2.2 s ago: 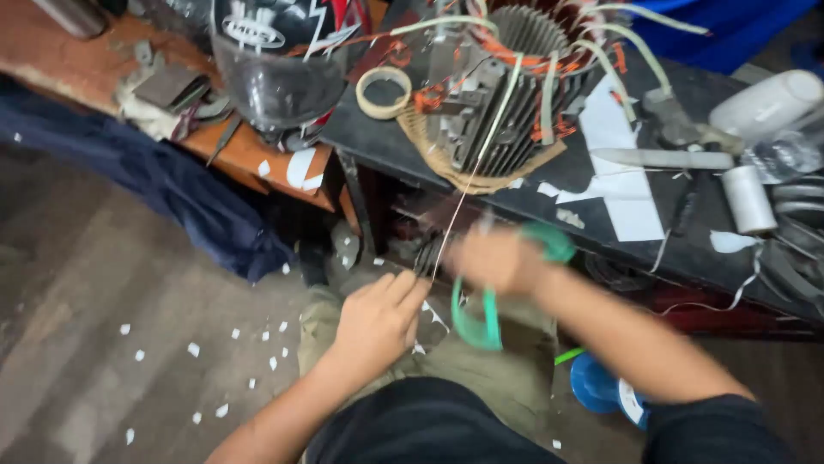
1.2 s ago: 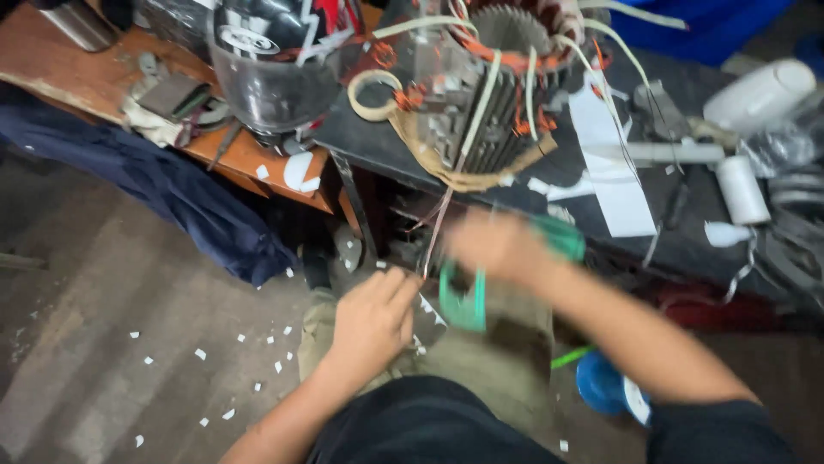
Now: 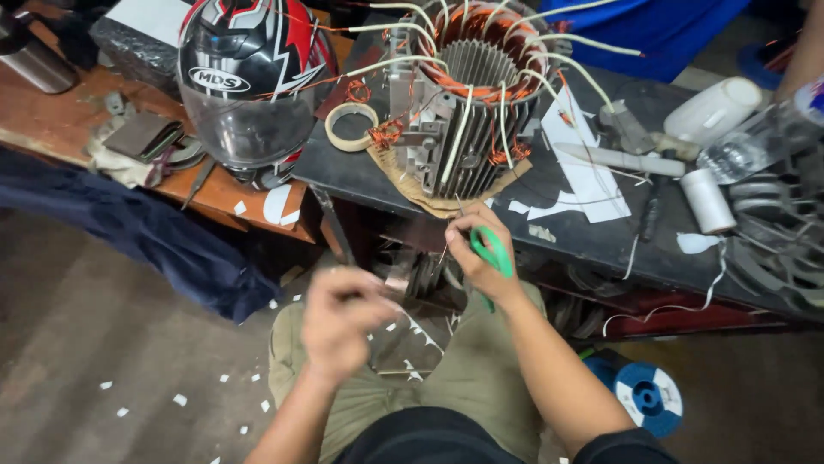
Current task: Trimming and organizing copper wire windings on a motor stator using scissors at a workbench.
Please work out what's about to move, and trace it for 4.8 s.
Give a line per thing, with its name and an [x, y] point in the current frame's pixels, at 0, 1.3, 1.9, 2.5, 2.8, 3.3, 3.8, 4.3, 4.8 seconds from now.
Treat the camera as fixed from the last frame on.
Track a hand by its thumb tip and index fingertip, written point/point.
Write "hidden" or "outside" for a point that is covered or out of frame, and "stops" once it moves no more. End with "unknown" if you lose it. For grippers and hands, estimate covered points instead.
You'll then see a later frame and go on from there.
green-handled scissors: [487, 251] [550, 223] [543, 211] [516, 227] [488, 258] [506, 264] [479, 319] [473, 287] [515, 287]
copper lead wires in white sleeve: [444, 193] [456, 213] [453, 211] [448, 207] [434, 210] [433, 214] [434, 214] [426, 218] [448, 216]
left hand: [398, 309]/[379, 284] [423, 344]/[421, 345] [414, 343]/[413, 346] [407, 346]/[405, 353] [408, 349]/[400, 354] [399, 336]/[397, 338] [391, 342]/[390, 345] [393, 345]/[386, 357] [404, 309]/[420, 304]
right hand: [447, 229]/[448, 235] [504, 226]/[498, 219] [489, 215]/[488, 201] [485, 205]/[472, 213] [464, 226]/[462, 234] [475, 245]/[492, 239] [431, 316]/[428, 307] [447, 264]/[452, 266] [482, 261]/[481, 263]

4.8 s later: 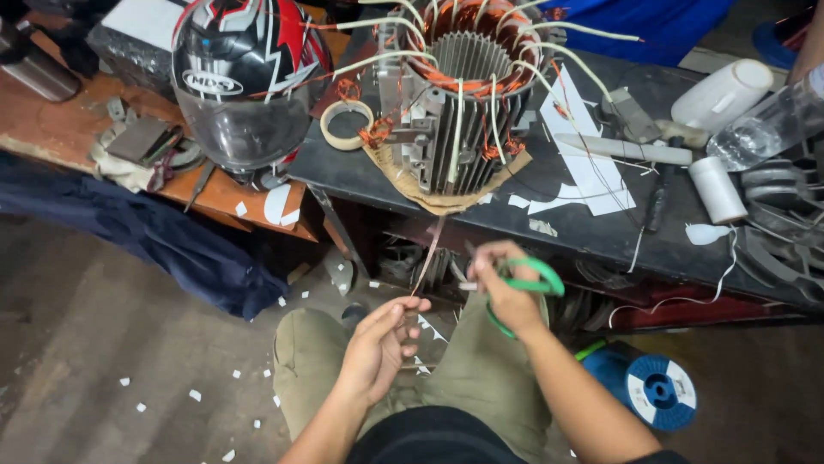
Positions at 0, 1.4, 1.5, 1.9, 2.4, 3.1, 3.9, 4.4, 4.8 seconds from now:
green-handled scissors: [512, 284] [480, 251] [477, 251] [488, 261] [516, 257] [498, 266] [496, 291] [494, 304] [498, 300]
copper lead wires in white sleeve: [444, 213] [430, 180] [424, 175] [465, 203] [465, 203] [458, 197] [450, 200] [444, 205] [441, 214]
left hand: [401, 307]/[417, 302] [336, 224]/[343, 224] [321, 204]/[324, 188] [409, 310]/[420, 312] [426, 307]/[419, 313] [416, 307]/[410, 315] [420, 321]/[411, 328] [422, 332]/[418, 332] [423, 330]/[421, 331]
right hand: [479, 258]/[479, 260] [447, 220]/[440, 227] [443, 225]/[436, 231] [449, 233]/[444, 237] [462, 240]/[478, 245] [450, 263]/[455, 260] [448, 286]/[452, 280] [445, 302]/[453, 294] [448, 307]/[452, 291]

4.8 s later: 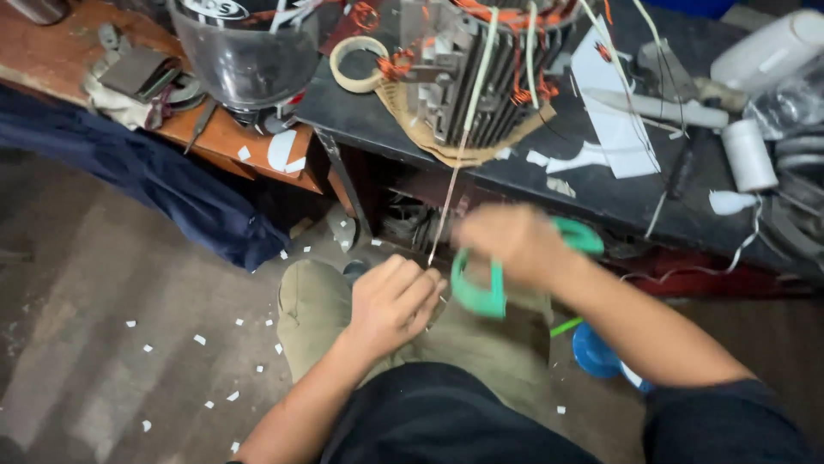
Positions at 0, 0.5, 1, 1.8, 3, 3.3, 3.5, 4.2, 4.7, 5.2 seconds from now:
green-handled scissors: [515, 258] [571, 317] [578, 319] [502, 216] [500, 212] [498, 220] [514, 212] [511, 211] [543, 221] [518, 240]
copper lead wires in white sleeve: [457, 168] [459, 164] [453, 152] [465, 155] [460, 159] [464, 162] [465, 157] [458, 149] [475, 152] [470, 154]
left hand: [437, 283]/[435, 284] [251, 187]/[266, 223] [477, 165]/[486, 147] [410, 261]/[426, 252] [420, 273]/[400, 283] [430, 264]/[390, 276] [394, 246]/[369, 264] [411, 223]/[406, 234] [429, 250]/[431, 282] [437, 256]/[417, 286]
right hand: [462, 263]/[467, 247] [532, 296]/[529, 298] [541, 294]/[540, 294] [467, 156]/[491, 155] [458, 189]/[444, 178] [459, 201]/[452, 217] [474, 192]/[472, 209] [486, 185]/[487, 191] [492, 197]/[489, 201] [485, 221]/[477, 225]

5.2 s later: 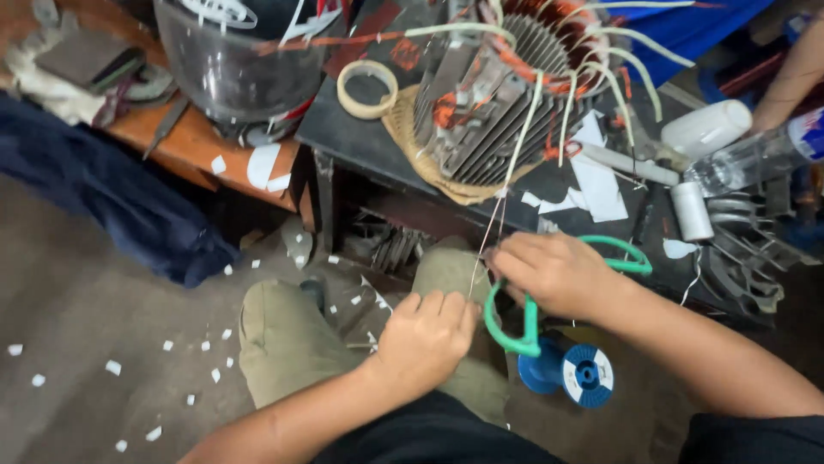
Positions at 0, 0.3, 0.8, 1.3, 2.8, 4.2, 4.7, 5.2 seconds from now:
green-handled scissors: [547, 286] [547, 314] [528, 272] [568, 362] [556, 273] [516, 321] [511, 327] [514, 331]
copper lead wires in white sleeve: [501, 200] [499, 203] [492, 205] [478, 209] [487, 196] [528, 198] stops
left hand: [479, 302]/[455, 330] [459, 310]/[450, 334] [472, 319]/[446, 346] [415, 210]/[434, 202] [457, 311]/[460, 322] unknown
right hand: [513, 265]/[508, 269] [510, 295]/[502, 304] [504, 248]/[498, 244] [523, 346]/[520, 346] [531, 246]/[540, 245] [501, 303]/[499, 302] [500, 312]/[490, 303] [498, 316]/[495, 307]

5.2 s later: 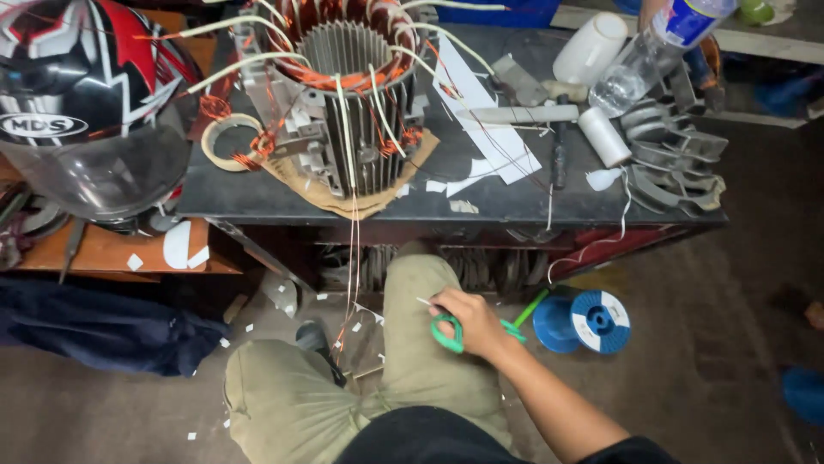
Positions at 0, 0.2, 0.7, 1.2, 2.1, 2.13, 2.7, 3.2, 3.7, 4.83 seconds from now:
green-handled scissors: [457, 326] [463, 299] [444, 279] [442, 275] [442, 276] [442, 276] [443, 277] [440, 276] [439, 275] [514, 294]
copper lead wires in white sleeve: [355, 217] [355, 217] [355, 217] outside [358, 205] stops
left hand: [135, 387]/[142, 358] [223, 269]/[238, 236] [358, 174]/[361, 162] [333, 10]/[332, 35] [409, 39]/[384, 51] [407, 37]/[384, 50] [359, 138]/[362, 123] [346, 185]/[361, 150] [434, 210]/[432, 177] [313, 358]/[322, 352]
right hand: [434, 318]/[433, 308] [445, 291]/[445, 278] [440, 275]/[427, 259] [436, 274]/[426, 260] [436, 274]/[427, 259] [435, 274]/[428, 259] [441, 277]/[429, 257] [433, 278]/[426, 258] [434, 275]/[426, 256] [502, 288]/[500, 272]

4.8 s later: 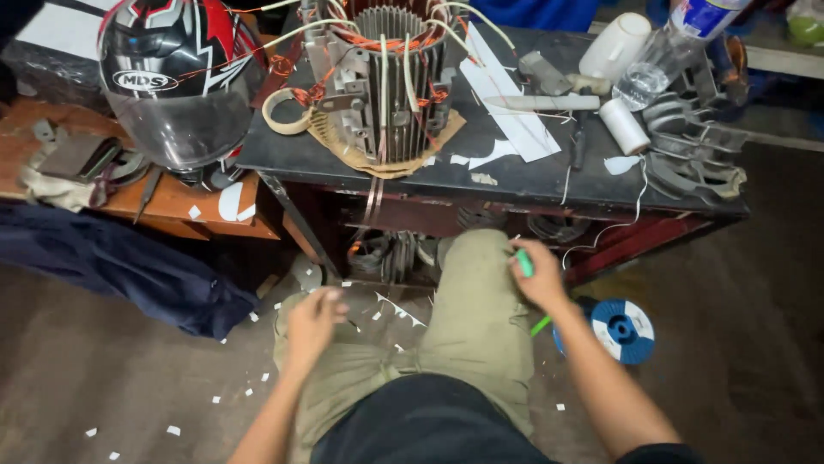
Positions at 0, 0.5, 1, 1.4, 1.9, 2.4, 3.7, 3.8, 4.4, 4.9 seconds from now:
green-handled scissors: [524, 262] [514, 157] [528, 163] [515, 154] [505, 158] [509, 167] [471, 111] [473, 114] [491, 166] [498, 221]
motor stator with copper windings: [384, 71] [384, 71] [384, 71] [384, 71] [384, 71] [384, 71] [382, 52] stops
brown cardboard mat: [386, 165] [386, 165] [386, 165] [386, 165] [386, 165] [386, 165] [392, 146] [394, 150] [389, 128] [389, 128]
right hand: [513, 256]/[511, 240] [498, 143]/[497, 129] [503, 152]/[509, 143] [498, 141]/[503, 133] [482, 146]/[485, 133] [485, 161]/[476, 137] [440, 100]/[440, 91] [436, 96]/[440, 77] [448, 141]/[454, 116] [460, 201]/[452, 192]

